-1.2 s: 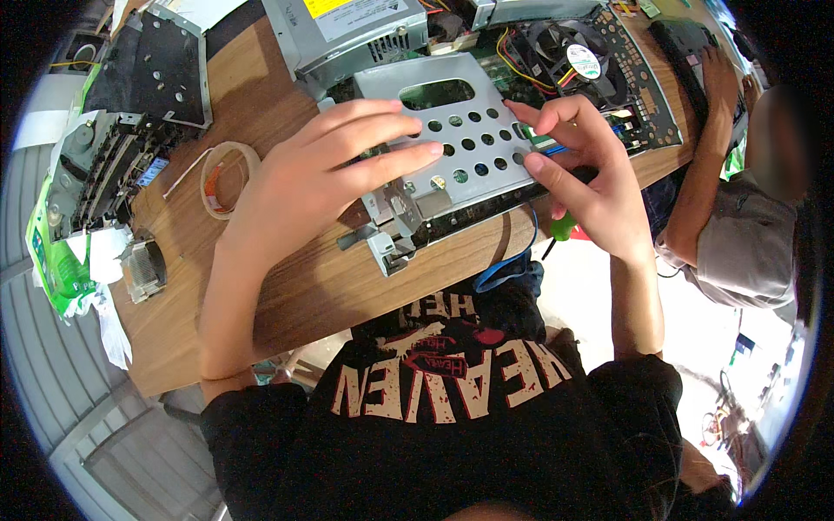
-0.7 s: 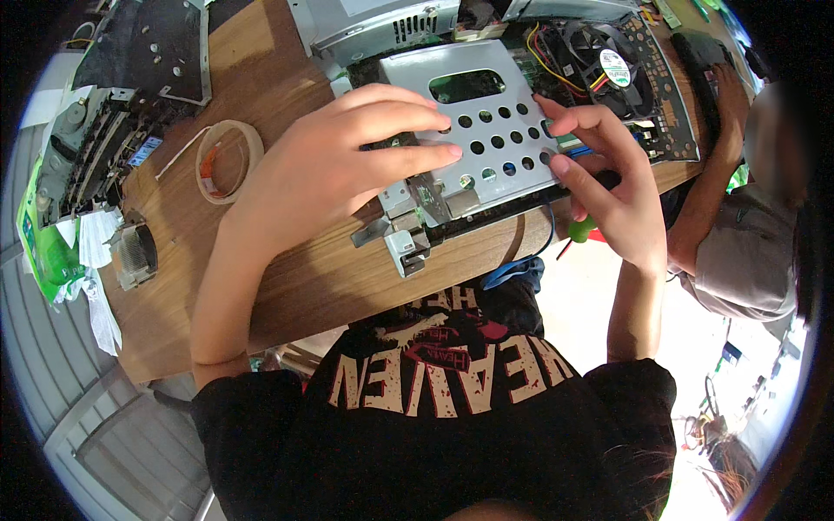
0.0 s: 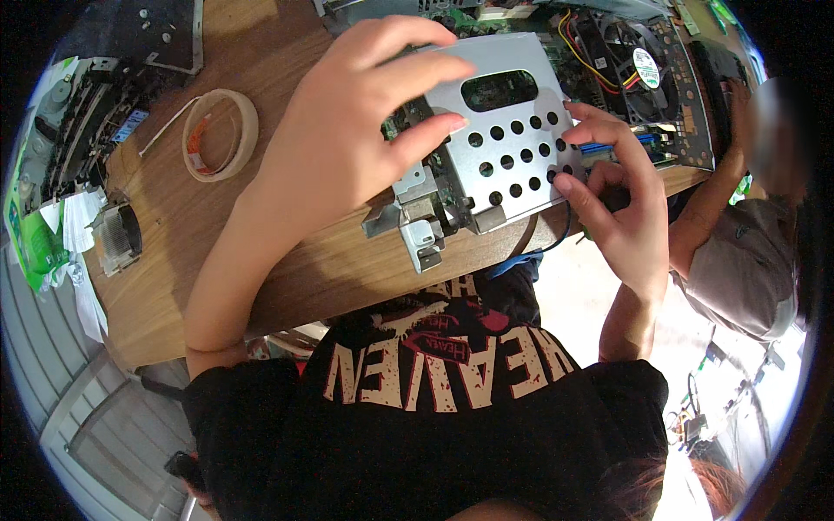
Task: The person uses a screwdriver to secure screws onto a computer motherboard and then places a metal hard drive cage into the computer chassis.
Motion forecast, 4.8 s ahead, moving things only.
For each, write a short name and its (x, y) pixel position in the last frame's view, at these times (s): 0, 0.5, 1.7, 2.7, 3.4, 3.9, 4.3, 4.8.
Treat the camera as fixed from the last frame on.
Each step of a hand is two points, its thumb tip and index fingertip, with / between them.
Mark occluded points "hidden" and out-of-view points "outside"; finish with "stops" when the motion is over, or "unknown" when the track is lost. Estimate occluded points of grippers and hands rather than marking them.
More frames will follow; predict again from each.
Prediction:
perforated metal hard drive cage: (502, 130) (504, 129) (493, 117) outside (677, 109) (499, 111) (495, 123) (487, 113)
green-handled screwdriver: (597, 221) (592, 225) (587, 229) (594, 300) (623, 250) (564, 248) hidden hidden
left hand: (436, 119)/(465, 78) (455, 115)/(469, 58) (414, 67)/(425, 45) (471, 105)/(429, 68) (485, 135)/(501, 112) (436, 75)/(433, 36) (423, 78)/(421, 35) (408, 74)/(415, 33)
right hand: (567, 181)/(576, 140) (570, 179)/(578, 137) (576, 196)/(594, 126) (682, 164)/(607, 85) (754, 181)/(655, 70) (477, 151)/(567, 69) (538, 136)/(559, 73) (548, 163)/(569, 101)

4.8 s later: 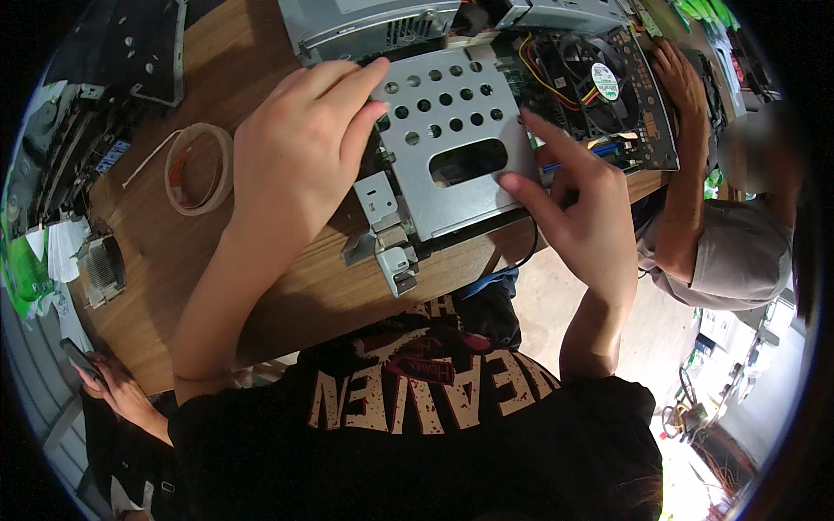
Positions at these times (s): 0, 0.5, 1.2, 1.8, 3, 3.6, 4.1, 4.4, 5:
perforated metal hard drive cage: (452, 141) (459, 137) (456, 129) (458, 132) (603, 93) (600, 89) (603, 96) (599, 90) (609, 101)
green-handled screwdriver: hidden hidden hidden (608, 214) (646, 217) hidden hidden hidden (675, 262)
left hand: (376, 108)/(381, 67) (378, 115)/(392, 62) (360, 108)/(375, 57) (347, 116)/(376, 61) (549, 42)/(558, 16) (512, 40)/(566, 29) (497, 47)/(556, 31) (496, 45)/(555, 24) (590, 148)/(630, 105)
right hand: (513, 183)/(531, 121) (509, 226)/(532, 124) (515, 214)/(519, 141) (534, 209)/(527, 152) (636, 156)/(642, 130) (614, 174)/(640, 125) (614, 171)/(645, 123) (615, 177)/(641, 126) (687, 246)/(681, 192)

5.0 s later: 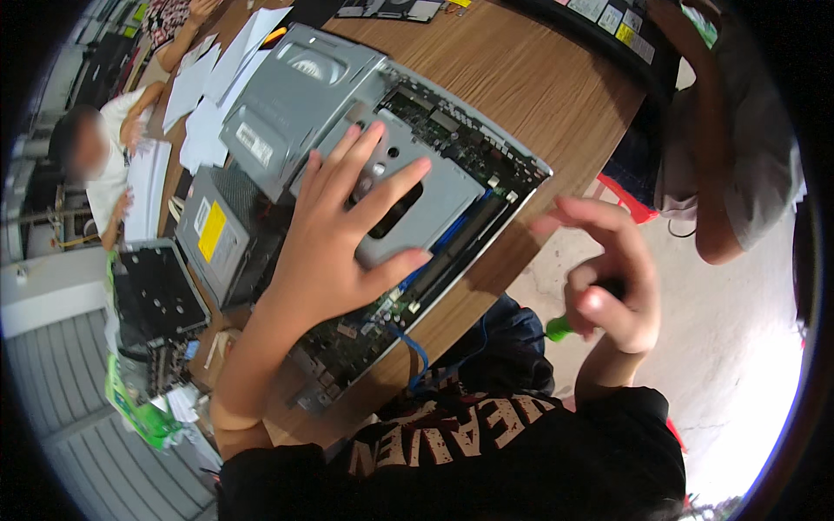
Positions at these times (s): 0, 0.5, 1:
green-handled screwdriver: (563, 326) (582, 218) (566, 199)
left hand: (412, 250)/(420, 169) (417, 297)/(407, 197) (415, 298)/(409, 206)
right hand: (580, 292)/(563, 201) (638, 189)/(603, 163) (589, 153)/(579, 134)

